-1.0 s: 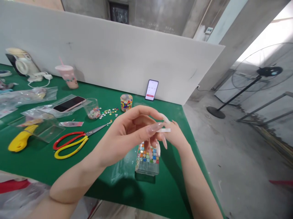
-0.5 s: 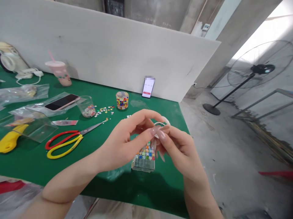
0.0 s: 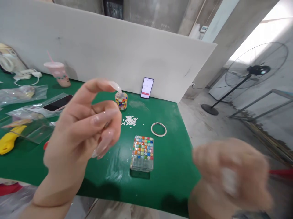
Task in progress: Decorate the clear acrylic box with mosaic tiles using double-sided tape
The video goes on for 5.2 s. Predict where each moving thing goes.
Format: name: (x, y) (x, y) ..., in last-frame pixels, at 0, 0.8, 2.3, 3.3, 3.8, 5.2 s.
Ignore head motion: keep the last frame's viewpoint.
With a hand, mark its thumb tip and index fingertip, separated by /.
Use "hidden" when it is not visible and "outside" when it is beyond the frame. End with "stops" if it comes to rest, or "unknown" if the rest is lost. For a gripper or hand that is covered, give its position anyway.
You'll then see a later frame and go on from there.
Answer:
small strip of white tape: (119, 91) (161, 129) (154, 134) (160, 124) (163, 127) (154, 133)
left hand: (122, 115)/(122, 99) (145, 137)/(163, 125) (146, 137)/(156, 135) (148, 133)/(159, 126) (148, 135)/(163, 124) (128, 106)/(135, 99)
right hand: (230, 150)/(189, 168) (160, 151)/(150, 129) (157, 144)/(147, 134) (163, 130)/(156, 122) (163, 132)/(155, 122) (147, 135)/(149, 136)

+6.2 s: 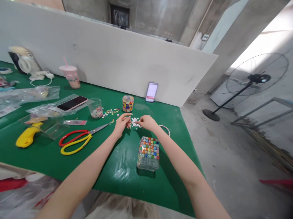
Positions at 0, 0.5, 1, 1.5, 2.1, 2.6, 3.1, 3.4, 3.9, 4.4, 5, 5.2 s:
dark square mosaic tile: hidden hidden (143, 119) (137, 96) (136, 99) (165, 132) (168, 133) (170, 135) (174, 137) (169, 137) (165, 137) (170, 137)
left hand: (131, 116)/(132, 116) (136, 116)/(137, 116) (145, 115)/(143, 110) (135, 92)/(136, 84) (133, 93)/(133, 88) (161, 126)/(177, 114) (165, 137)/(187, 115) (168, 124)/(173, 110) (166, 144)/(158, 152) (159, 142)/(152, 152) (158, 139)/(151, 148) (161, 141)/(155, 151)
right hand: (136, 122)/(139, 123) (139, 118)/(140, 118) (148, 119)/(139, 117) (140, 115)/(143, 123) (138, 114)/(138, 115) (166, 128)/(162, 144) (169, 127)/(164, 142) (172, 125)/(164, 137) (179, 131)/(169, 147) (164, 139)/(164, 152) (164, 133)/(165, 154) (173, 128)/(171, 150)

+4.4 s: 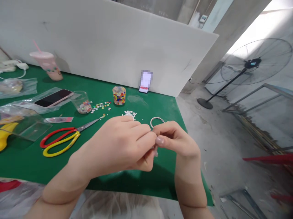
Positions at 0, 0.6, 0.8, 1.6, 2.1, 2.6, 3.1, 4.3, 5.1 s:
left hand: (149, 141)/(140, 153) (148, 137)/(141, 147) (151, 140)/(144, 152) (148, 141)/(140, 157) (150, 142)/(145, 156) (150, 140)/(144, 158) (148, 139)/(144, 158) (148, 138)/(144, 154) (149, 140)/(144, 156)
right hand: (155, 138)/(155, 152) (155, 129)/(157, 153) (165, 124)/(163, 149) (172, 124)/(170, 147) (163, 127)/(164, 148) (160, 127)/(162, 148) (164, 125)/(161, 147) (163, 124)/(161, 146) (162, 124)/(161, 146)

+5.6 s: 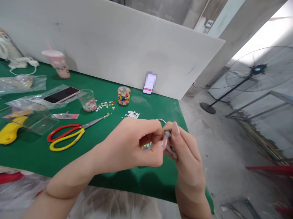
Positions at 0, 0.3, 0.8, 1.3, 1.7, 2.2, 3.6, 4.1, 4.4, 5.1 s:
left hand: (154, 139)/(149, 147) (157, 143)/(147, 144) (157, 143)/(150, 149) (157, 137)/(149, 146) (159, 138)/(151, 146) (154, 137)/(155, 141) (154, 137)/(147, 146) (151, 138)/(144, 148) (152, 137)/(148, 145) (136, 110)/(132, 117)
right hand: (172, 125)/(171, 150) (172, 129)/(169, 153) (171, 125)/(172, 150) (168, 125)/(171, 149) (170, 124)/(170, 148) (169, 124)/(166, 145) (163, 127)/(164, 145) (161, 129)/(164, 147) (163, 128)/(163, 148) (168, 125)/(169, 149)

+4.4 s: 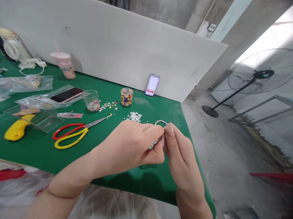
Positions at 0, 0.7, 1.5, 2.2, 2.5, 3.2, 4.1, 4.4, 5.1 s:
clear acrylic box with mosaic tiles: (152, 146) (152, 146) (152, 146) (152, 146) (154, 151) (150, 147) (151, 150) (154, 154) (152, 152)
dark square mosaic tile: hidden (171, 136) (154, 152) (145, 161) stops
left hand: (156, 137)/(151, 145) (139, 110)/(135, 117) (136, 112)/(131, 116) (144, 147)/(136, 147) (150, 157)/(141, 154) (149, 153)/(141, 152) (148, 152)/(142, 145) (129, 132)/(121, 139) (147, 158)/(146, 141)
right hand: (166, 129)/(166, 148) (171, 126)/(172, 149) (149, 156)/(149, 156) (165, 134)/(163, 135) (163, 122)/(153, 122) (155, 124)/(148, 126) (159, 124)/(151, 126) (199, 143)/(181, 141) unknown

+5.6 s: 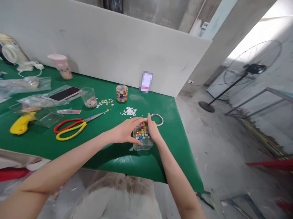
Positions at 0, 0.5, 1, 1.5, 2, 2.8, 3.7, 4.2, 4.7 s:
white double-sided tape roll: (157, 120) (157, 120) (157, 120) (157, 120) (155, 119) (159, 122) (162, 100) hidden hidden
pink square mosaic tile: hidden hidden hidden hidden hidden hidden (148, 95) (147, 101) (147, 105)
left hand: (141, 143)/(148, 121) (141, 146)/(151, 122) (141, 141)/(146, 123) (112, 104)/(110, 102) (116, 107)/(115, 104) (124, 100)/(123, 103) (150, 88)/(156, 94) (149, 106)/(152, 97) (150, 109)/(158, 89)
right hand: (149, 114)/(137, 123) (152, 113)/(139, 122) (150, 115)/(139, 122) (150, 116)/(141, 118) (161, 115)/(155, 116) (152, 121)/(154, 122) (171, 99)/(167, 103) unknown

